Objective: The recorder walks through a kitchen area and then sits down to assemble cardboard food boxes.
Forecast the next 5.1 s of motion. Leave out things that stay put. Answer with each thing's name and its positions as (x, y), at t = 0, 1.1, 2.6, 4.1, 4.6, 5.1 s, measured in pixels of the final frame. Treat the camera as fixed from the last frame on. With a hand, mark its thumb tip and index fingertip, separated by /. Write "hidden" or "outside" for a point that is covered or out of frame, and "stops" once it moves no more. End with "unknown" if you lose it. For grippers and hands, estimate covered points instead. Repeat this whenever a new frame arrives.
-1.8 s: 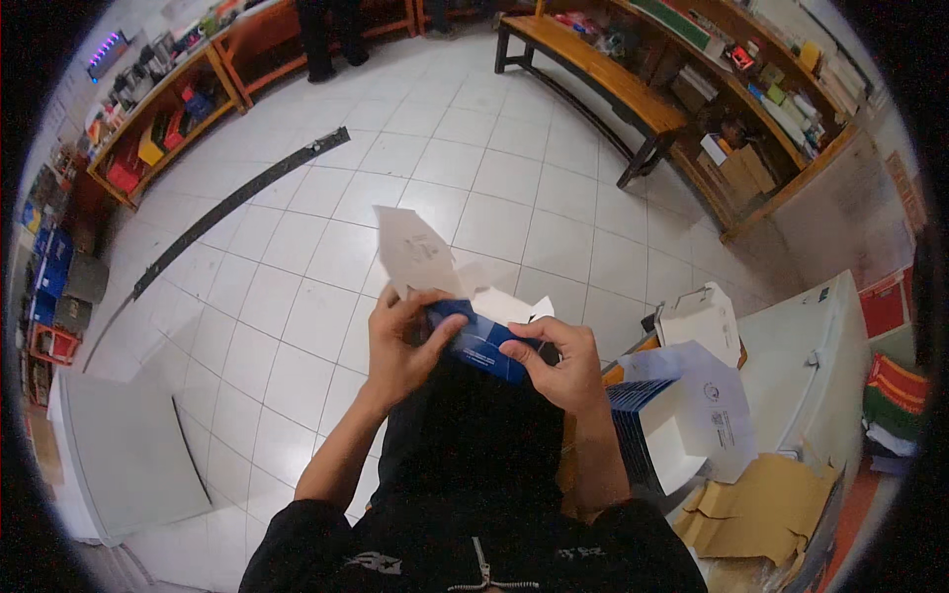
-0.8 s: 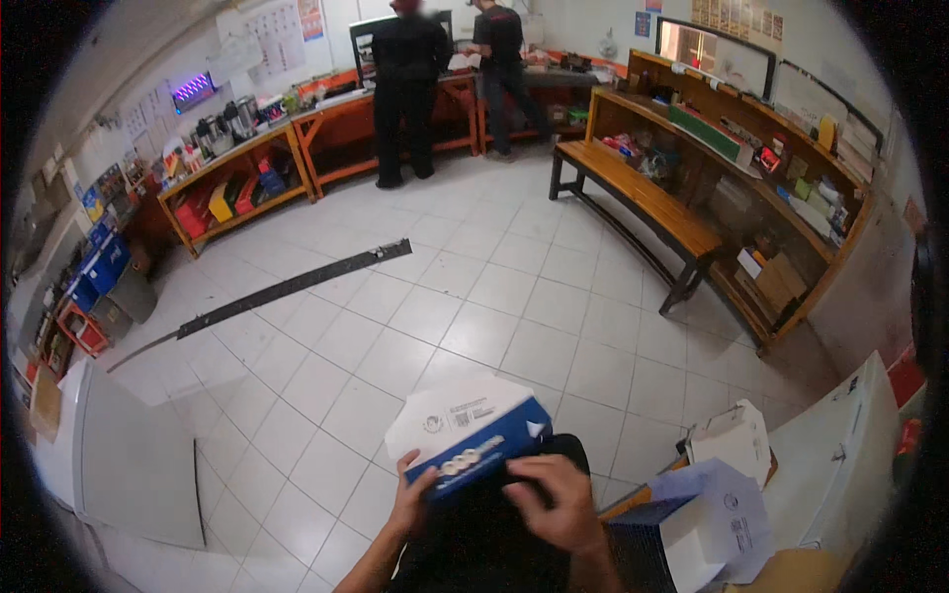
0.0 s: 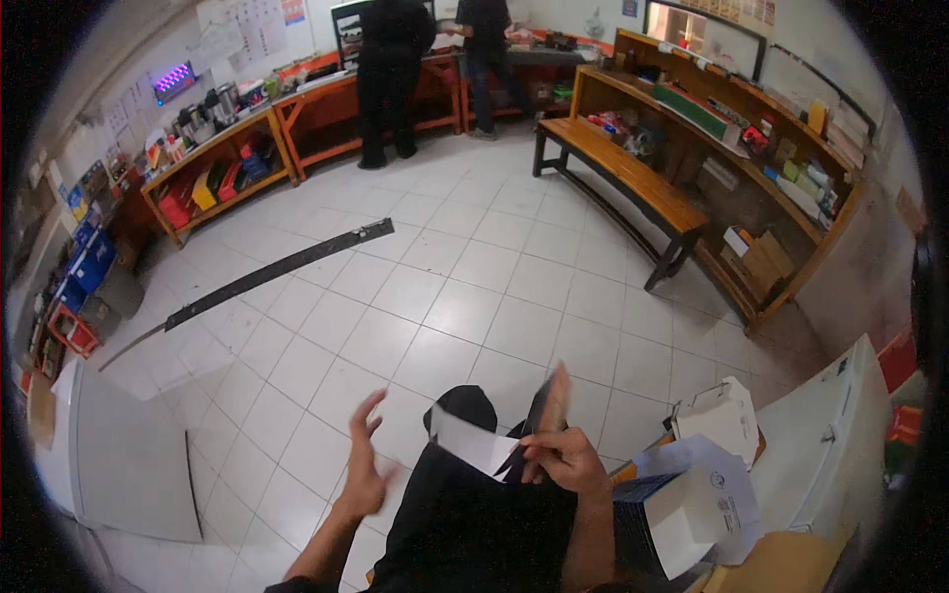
blue and white cardboard food box: (501, 440) (480, 473) (497, 473) (494, 414) (512, 426) (589, 423)
left hand: (423, 469)/(391, 411) (475, 469)/(474, 469) (476, 504)/(471, 488) (515, 474)/(528, 457) (475, 470)/(428, 371) (519, 473)/(503, 353)
right hand: (536, 446)/(521, 449) (505, 470)/(502, 465) (515, 485)/(532, 485) (491, 503)/(522, 435) (542, 503)/(567, 437) (582, 514)/(670, 429)

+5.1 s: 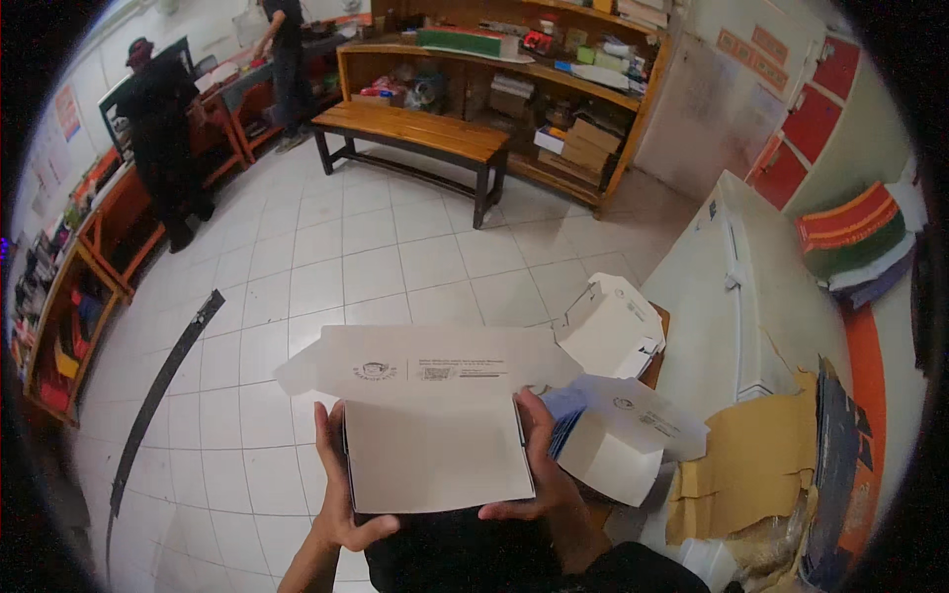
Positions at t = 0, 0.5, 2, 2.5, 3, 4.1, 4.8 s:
blue and white cardboard food box: (433, 433) (608, 413) (624, 433) (630, 441) (627, 434) (613, 441) (616, 441)
left hand: (389, 519)/(317, 407) (536, 394)/(540, 350) (587, 399)/(597, 375) (595, 400)/(591, 394) (579, 391)/(567, 381) (588, 393)/(567, 408) (589, 407)/(571, 420)
right hand: (487, 514)/(532, 388) (693, 440)/(694, 401) (664, 442)/(669, 437) (661, 454)/(669, 466) (591, 395)/(598, 400) (658, 461)/(658, 458) (664, 462)/(664, 461)

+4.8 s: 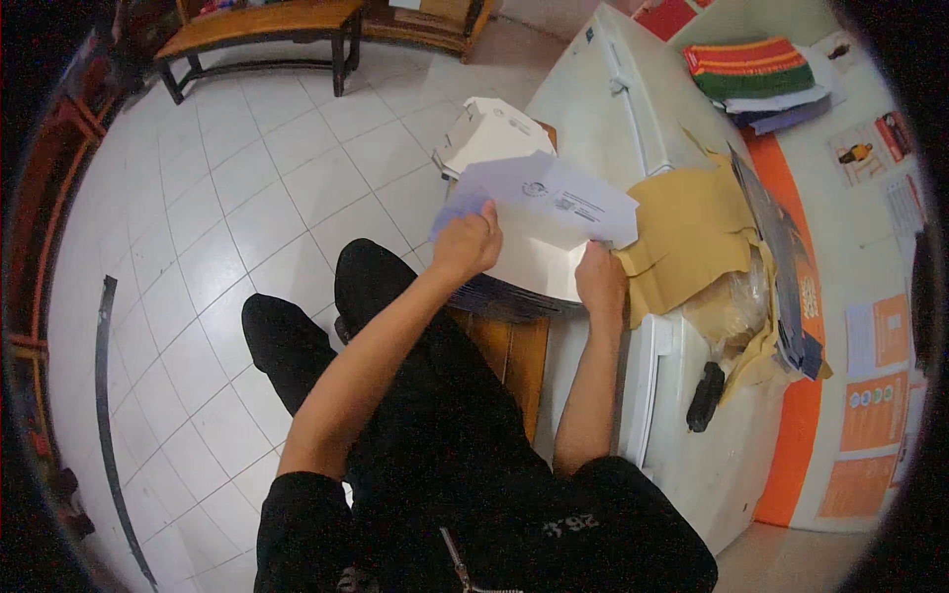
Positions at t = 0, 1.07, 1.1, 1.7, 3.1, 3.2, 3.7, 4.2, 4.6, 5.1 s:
blue and white cardboard food box: hidden (512, 155) (512, 153) (510, 141) (225, 269) (274, 312) (307, 401) (311, 400) (306, 371) (283, 374)
left hand: (495, 211)/(480, 233) (287, 351)/(246, 335) (288, 349)/(247, 334) (286, 354)/(246, 340) (234, 337)/(189, 312) (244, 367)/(219, 337) (285, 383)/(297, 386) (298, 455)/(298, 447) (275, 446)/(280, 427) (265, 430)/(264, 410)
right hand: (590, 258)/(589, 259) (462, 167)/(475, 169) (465, 164)/(477, 165) (478, 152)/(491, 149) (286, 278)/(285, 280) (303, 316)/(301, 320) (348, 372)/(342, 372) (348, 402)/(327, 404) (312, 473)/(289, 455) (299, 384)/(291, 362)

